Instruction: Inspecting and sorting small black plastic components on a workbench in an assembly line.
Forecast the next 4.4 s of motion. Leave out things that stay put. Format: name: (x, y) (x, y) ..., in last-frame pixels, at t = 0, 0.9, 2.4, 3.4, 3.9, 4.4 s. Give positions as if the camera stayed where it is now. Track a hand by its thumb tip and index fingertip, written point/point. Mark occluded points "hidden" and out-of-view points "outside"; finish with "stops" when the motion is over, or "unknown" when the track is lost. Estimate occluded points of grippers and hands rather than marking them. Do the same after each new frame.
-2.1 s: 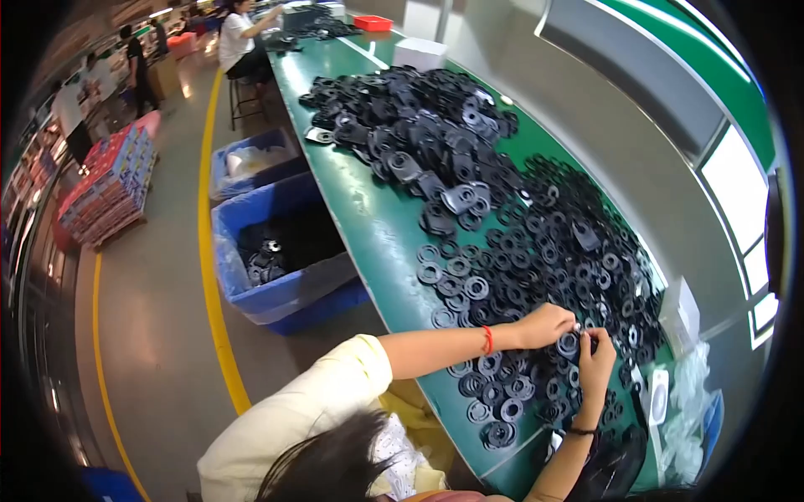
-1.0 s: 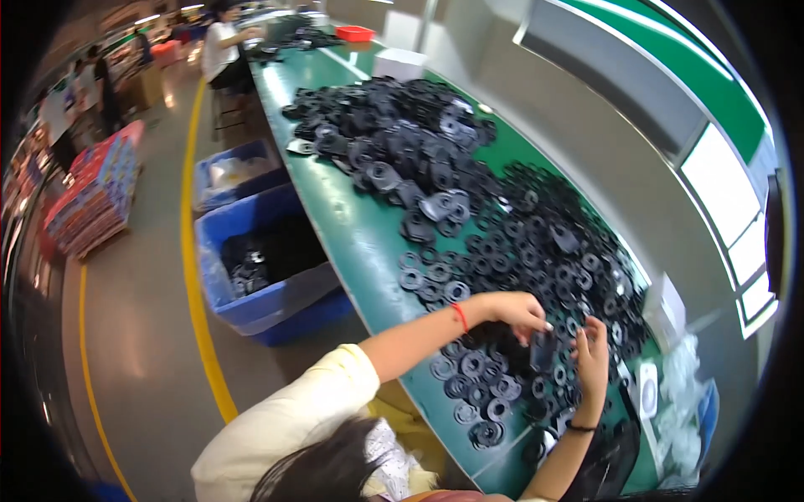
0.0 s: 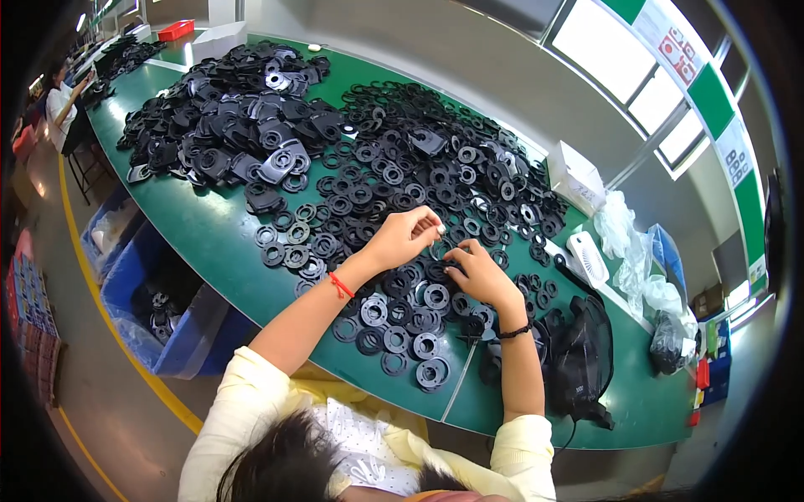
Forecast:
black plastic housing plate: (491, 363) (482, 348) (455, 273) (445, 257) (444, 247) (454, 257)
black plastic ring: (452, 267) (478, 249) (468, 250) (456, 240) (452, 228) (457, 248)
left hand: (438, 230)/(438, 229) (463, 365)/(485, 350) (461, 256)/(460, 243) (436, 223)/(445, 228) (431, 221)/(450, 227) (448, 238)/(454, 243)
right hand: (450, 274)/(448, 258) (480, 248)/(488, 242) (472, 256)/(479, 239) (472, 238)/(477, 206) (452, 244)/(465, 221) (462, 235)/(471, 229)

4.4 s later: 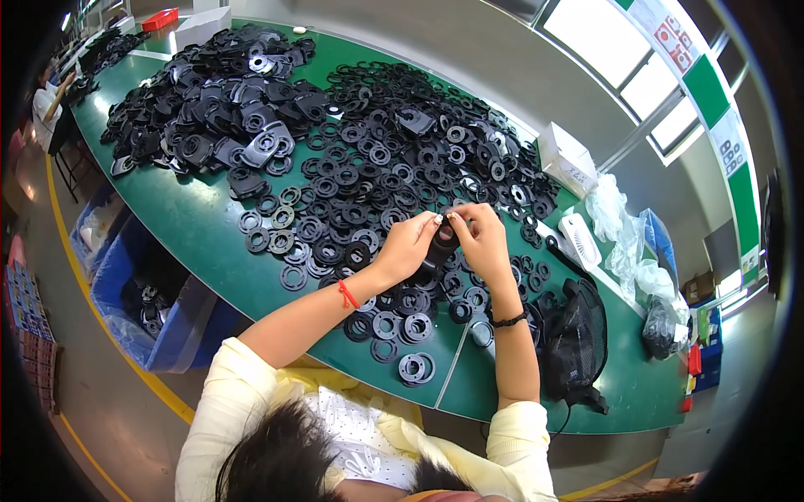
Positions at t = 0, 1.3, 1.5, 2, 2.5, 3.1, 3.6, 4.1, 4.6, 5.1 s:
black plastic housing plate: (443, 238) (438, 214) (459, 200) (451, 235) (426, 209) hidden hidden hidden hidden hidden
black plastic housing plate: hidden hidden hidden hidden hidden hidden (504, 306) (493, 282) (481, 266) (462, 246)
left hand: (436, 219)/(443, 225) (436, 212)/(430, 207) (434, 203)/(436, 217) (439, 223)/(434, 226) (410, 194)/(406, 204) (371, 157)/(387, 162) (467, 321)/(481, 308) (460, 304)/(467, 281) (472, 288)/(473, 241) (463, 249)/(458, 243)
right hand: (452, 216)/(460, 210) (452, 216)/(457, 226) (462, 206)/(461, 209) (453, 222)/(459, 220) (472, 206)/(479, 199) (449, 272)/(453, 249) (503, 250)/(504, 257) (500, 254)/(503, 258) (490, 272)/(483, 244) (490, 235)/(492, 220)

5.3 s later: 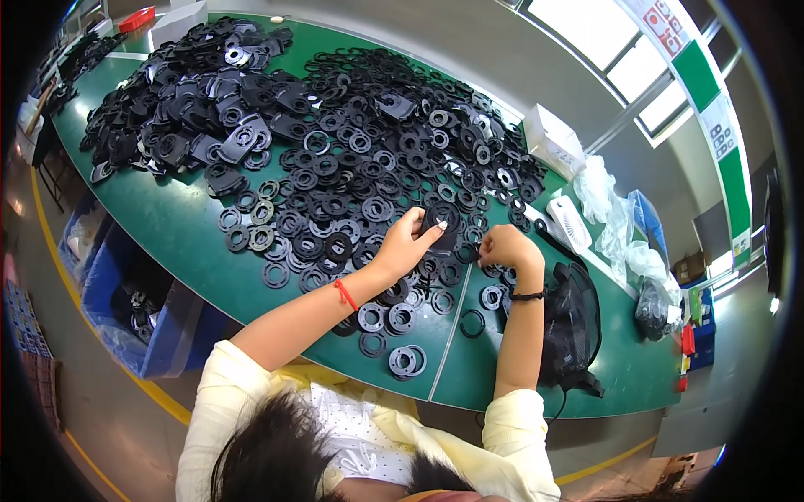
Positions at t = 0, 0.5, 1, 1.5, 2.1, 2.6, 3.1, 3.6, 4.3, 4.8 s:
black plastic housing plate: (440, 228) (434, 233) (436, 236) (438, 233) (440, 245) (428, 199) (427, 210) (449, 191) (443, 227) hidden
left hand: (441, 225)/(437, 224) (435, 219)/(431, 219) (421, 212)/(432, 213) (432, 218)/(432, 213) (435, 219)/(438, 219) (423, 190)/(425, 191) (426, 205)/(415, 199) (426, 196)/(431, 198) (429, 209)/(422, 218) (265, 127)/(288, 132)
right hand: (479, 262)/(485, 251) (496, 203)/(494, 202) (463, 200)/(459, 199) (452, 205)/(459, 210) (446, 212)/(454, 215) (449, 209)/(454, 209) (443, 209)/(450, 215) (448, 198)/(457, 187) (446, 214)/(452, 203) (475, 200)/(481, 186)

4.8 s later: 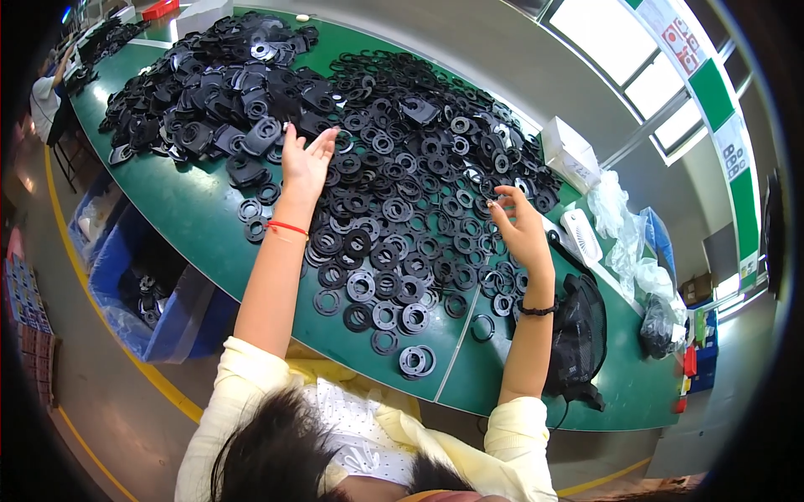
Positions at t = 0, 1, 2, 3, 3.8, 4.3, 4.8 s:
black plastic housing plate: hidden (520, 328) (476, 354) (464, 281) (462, 280) (465, 279) (471, 288)
left hand: (287, 122)/(309, 128) (447, 218)/(448, 218) (456, 367)/(478, 351) (467, 264)/(464, 259) (462, 255)/(459, 256) (463, 255)/(460, 259) (469, 273)/(474, 268)
right hand: (491, 206)/(498, 193) (508, 324)/(528, 293) (509, 285)/(525, 277) (474, 296)/(480, 273) (482, 290)/(483, 277) (472, 294)/(488, 274) (487, 284)/(496, 269)

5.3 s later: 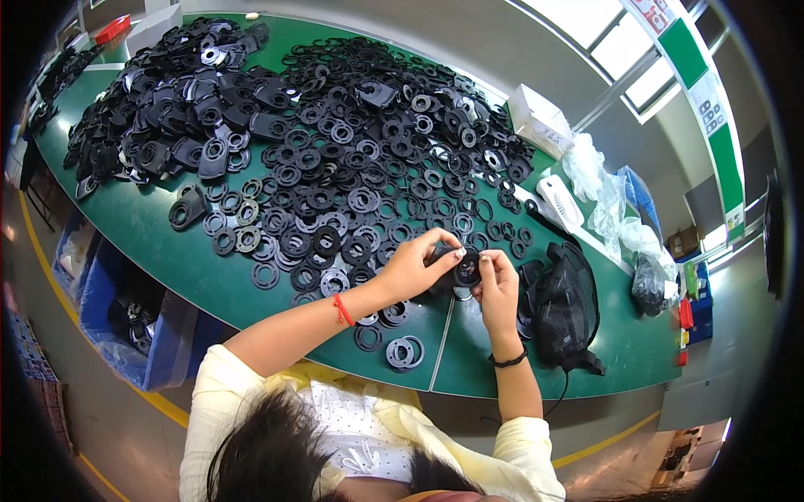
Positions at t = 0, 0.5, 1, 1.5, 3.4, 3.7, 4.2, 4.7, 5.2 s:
black plastic housing plate: (455, 265) (468, 267) (465, 272) (464, 275) (471, 277) (473, 274) (472, 274) (470, 276) (454, 253)
left hand: (457, 254)/(454, 247) (457, 264)/(454, 252) (458, 267)/(452, 258) (458, 268)/(453, 264) (462, 271)/(459, 257) (464, 268)/(462, 255) (463, 268)/(458, 259) (458, 270)/(454, 266) (439, 240)/(434, 242)
right hand: (480, 260)/(476, 263) (474, 262)/(462, 282) (466, 270)/(455, 290) (464, 275)/(452, 282) (470, 277)/(458, 265) (468, 277)/(460, 258) (473, 274)/(460, 271) (484, 261)/(500, 235) (470, 260)/(476, 239)

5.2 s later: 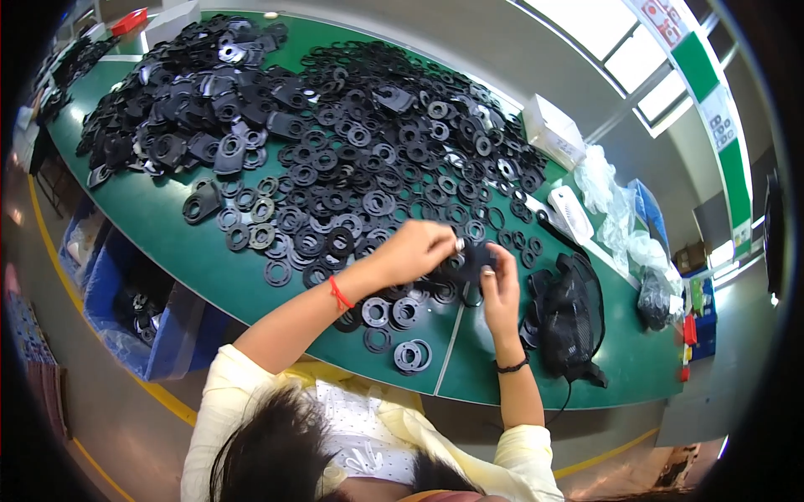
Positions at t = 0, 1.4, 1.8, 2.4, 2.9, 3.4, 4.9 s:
black plastic housing plate: hidden (503, 311) (494, 297) (494, 277) (461, 280) (462, 282) (453, 280)
left hand: (454, 247)/(449, 248) (453, 268)/(457, 260) (454, 290)/(459, 283) (474, 285)/(476, 282) (458, 253)/(463, 261) (460, 257)/(464, 264) (451, 244)/(458, 262)
right hand: (483, 268)/(490, 247) (529, 286)/(532, 273) (486, 313)/(499, 281) (491, 287)/(514, 252) (472, 291)/(485, 256) (467, 291)/(480, 253) (470, 287)/(478, 277)

